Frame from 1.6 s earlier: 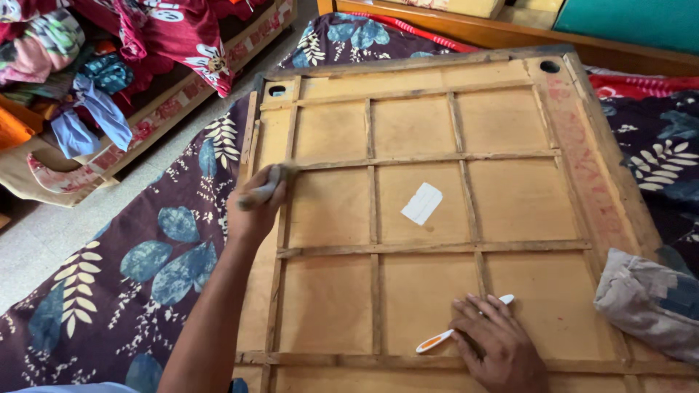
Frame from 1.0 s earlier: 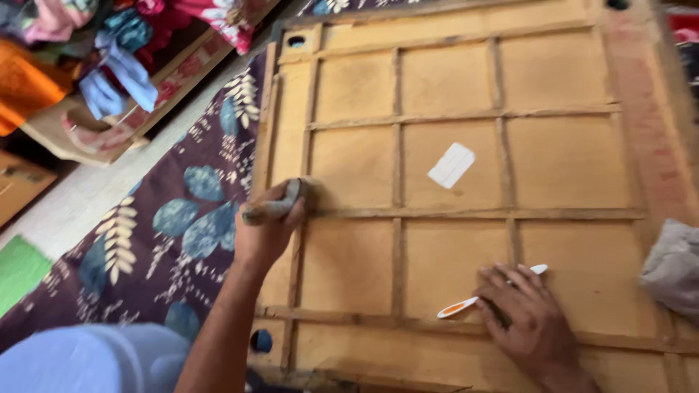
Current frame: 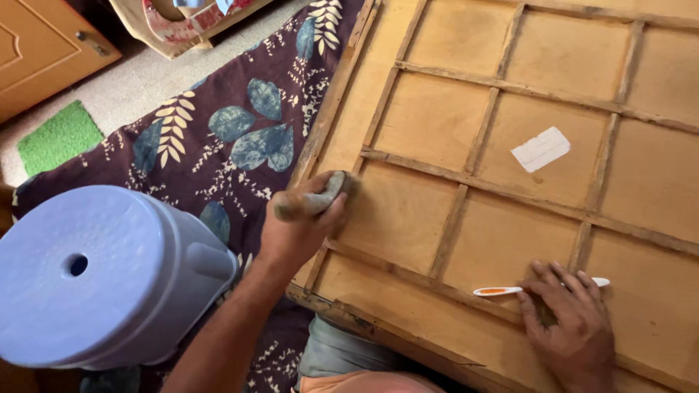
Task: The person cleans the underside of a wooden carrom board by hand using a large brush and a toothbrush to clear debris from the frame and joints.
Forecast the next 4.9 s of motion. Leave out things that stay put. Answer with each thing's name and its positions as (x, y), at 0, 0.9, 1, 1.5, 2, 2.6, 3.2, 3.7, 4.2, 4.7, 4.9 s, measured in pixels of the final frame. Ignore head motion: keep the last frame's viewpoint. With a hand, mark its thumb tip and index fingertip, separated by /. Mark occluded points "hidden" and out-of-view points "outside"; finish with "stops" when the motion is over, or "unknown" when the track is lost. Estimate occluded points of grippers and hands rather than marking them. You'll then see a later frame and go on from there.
large paintbrush with worn blue handle: (322, 198) (417, 336) (389, 330) (428, 363) (360, 340) (447, 376) outside outside outside outside outside
left hand: (340, 199)/(335, 179) (419, 355)/(449, 340) (389, 339)/(419, 325) (414, 388)/(456, 368) (365, 362)/(391, 332) outside/(484, 379) outside outside outside/(559, 373) (495, 343)/(514, 297) (499, 335)/(515, 296)
right hand: (524, 292)/(530, 283) (526, 288)/(532, 278) (526, 289)/(533, 279) (520, 286)/(527, 278) (527, 282)/(528, 274) (568, 280)/(563, 271) (639, 323)/(630, 309) outside outside outside outside

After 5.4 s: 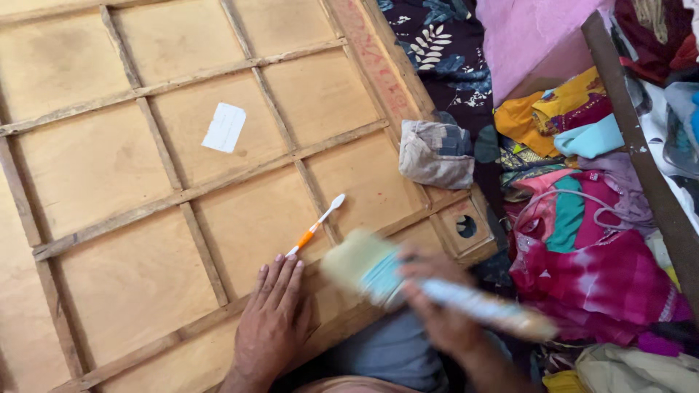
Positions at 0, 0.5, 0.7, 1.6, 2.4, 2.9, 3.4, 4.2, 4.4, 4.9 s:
large paintbrush with worn blue handle: (415, 285) (439, 277) (503, 225) (489, 245) (271, 340) (109, 367) (83, 346) (28, 245) (16, 281) outside
white and orange toothbrush: (308, 236) (305, 215) (297, 207) (298, 203) (276, 218) stops
left hand: (308, 298)/(298, 261) (322, 281)/(296, 237) (321, 276)/(289, 229) (320, 274)/(296, 232) (203, 366)/(183, 326) outside outside outside outside outside
right hand: (409, 281)/(408, 269) (432, 276)/(428, 263) (491, 218)/(491, 212) (481, 242)/(477, 234) (267, 349)/(259, 333) (109, 382)/(102, 367) (85, 370)/(75, 367) (19, 265)/outside (13, 294)/outside outside

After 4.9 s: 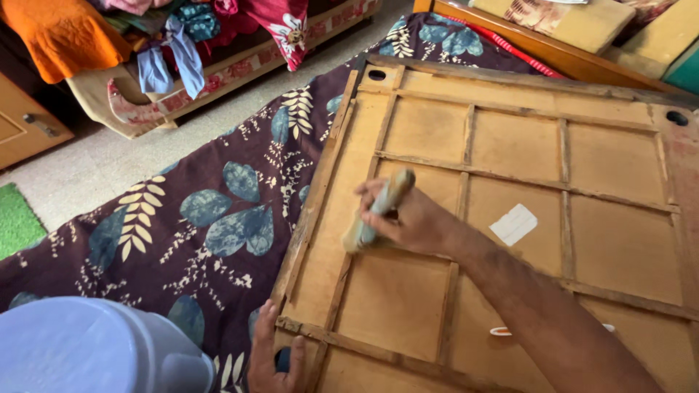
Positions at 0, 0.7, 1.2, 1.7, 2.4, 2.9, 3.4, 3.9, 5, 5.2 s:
large paintbrush with worn blue handle: (376, 216) (355, 242) (386, 134) (386, 91) (409, 67) (385, 65) (357, 93) (379, 115) (355, 128) (375, 90)
left hand: (298, 338)/(271, 308) (371, 238)/(360, 214) (401, 135)/(391, 115) (400, 99)/(393, 88) (428, 65)/(423, 69) (398, 69)/(391, 63) (367, 103)/(373, 88) (382, 124)/(396, 107) (363, 136)/(369, 131) (383, 103)/(392, 90)
right hand: (367, 220)/(370, 215) (405, 281)/(402, 241) (405, 302)/(403, 268) (401, 298)/(397, 280) (382, 285)/(379, 272) (386, 285)/(381, 270) (390, 297)/(380, 285) (392, 298)/(382, 284) (397, 317)/(394, 280) (396, 315)/(393, 283)

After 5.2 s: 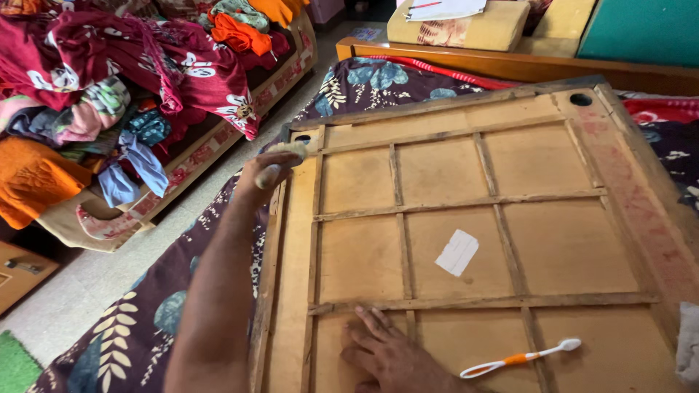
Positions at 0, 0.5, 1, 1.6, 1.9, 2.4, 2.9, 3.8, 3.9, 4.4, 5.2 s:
large paintbrush with worn blue handle: (278, 166) (259, 291) outside (265, 371) (250, 358) (248, 320) outside (246, 390) (248, 365) (227, 365) (233, 276)
left hand: (290, 175)/(296, 160) (270, 301)/(283, 287) outside outside/(277, 356) (244, 380)/(248, 353) (230, 358)/(261, 366) (220, 354)/(264, 363) (219, 353)/(262, 357) (222, 351)/(262, 358) (224, 350)/(262, 360) (249, 378)/(253, 353)
right hand: (358, 390)/(348, 354) outside/(347, 356) (356, 389)/(347, 348) outside/(275, 351) outside/(248, 360) (237, 345)/(240, 325) outside outside (236, 384)/(239, 359) (225, 368)/(213, 354) (235, 289)/(220, 274)

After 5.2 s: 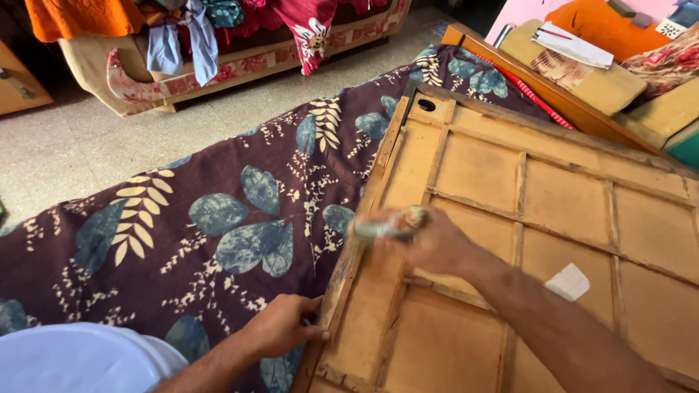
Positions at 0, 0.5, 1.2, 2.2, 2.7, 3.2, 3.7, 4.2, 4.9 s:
large paintbrush with worn blue handle: (384, 227) (433, 112) (437, 78) (439, 175) outside (389, 378) (434, 299) (430, 372) outside
left hand: (326, 334)/(325, 307) (333, 332)/(329, 297) (307, 321)/(324, 297) (333, 341)/(332, 291) (325, 315)/(324, 308) (305, 314)/(327, 291) (309, 311)/(324, 292) (311, 307)/(318, 292) (314, 319)/(322, 301)
right hand: (381, 242)/(367, 217) (423, 121)/(424, 100) (435, 87)/(432, 68) (432, 187)/(432, 167) outside (399, 382)/(377, 365) (431, 312)/(419, 283) (420, 380)/(403, 352) outside

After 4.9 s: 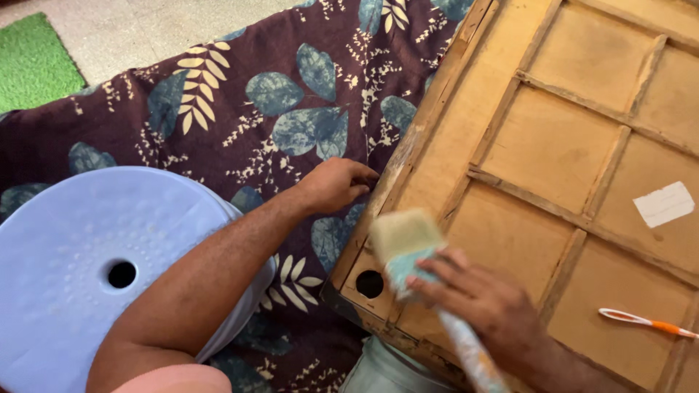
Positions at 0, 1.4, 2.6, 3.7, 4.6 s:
large paintbrush with worn blue handle: (435, 289) (508, 260) (554, 158) (583, 93) (406, 175)
right hand: (434, 308)/(410, 286) (499, 270)/(497, 254) (533, 166)/(546, 142) (563, 98)/(585, 71) (400, 187)/(396, 175)

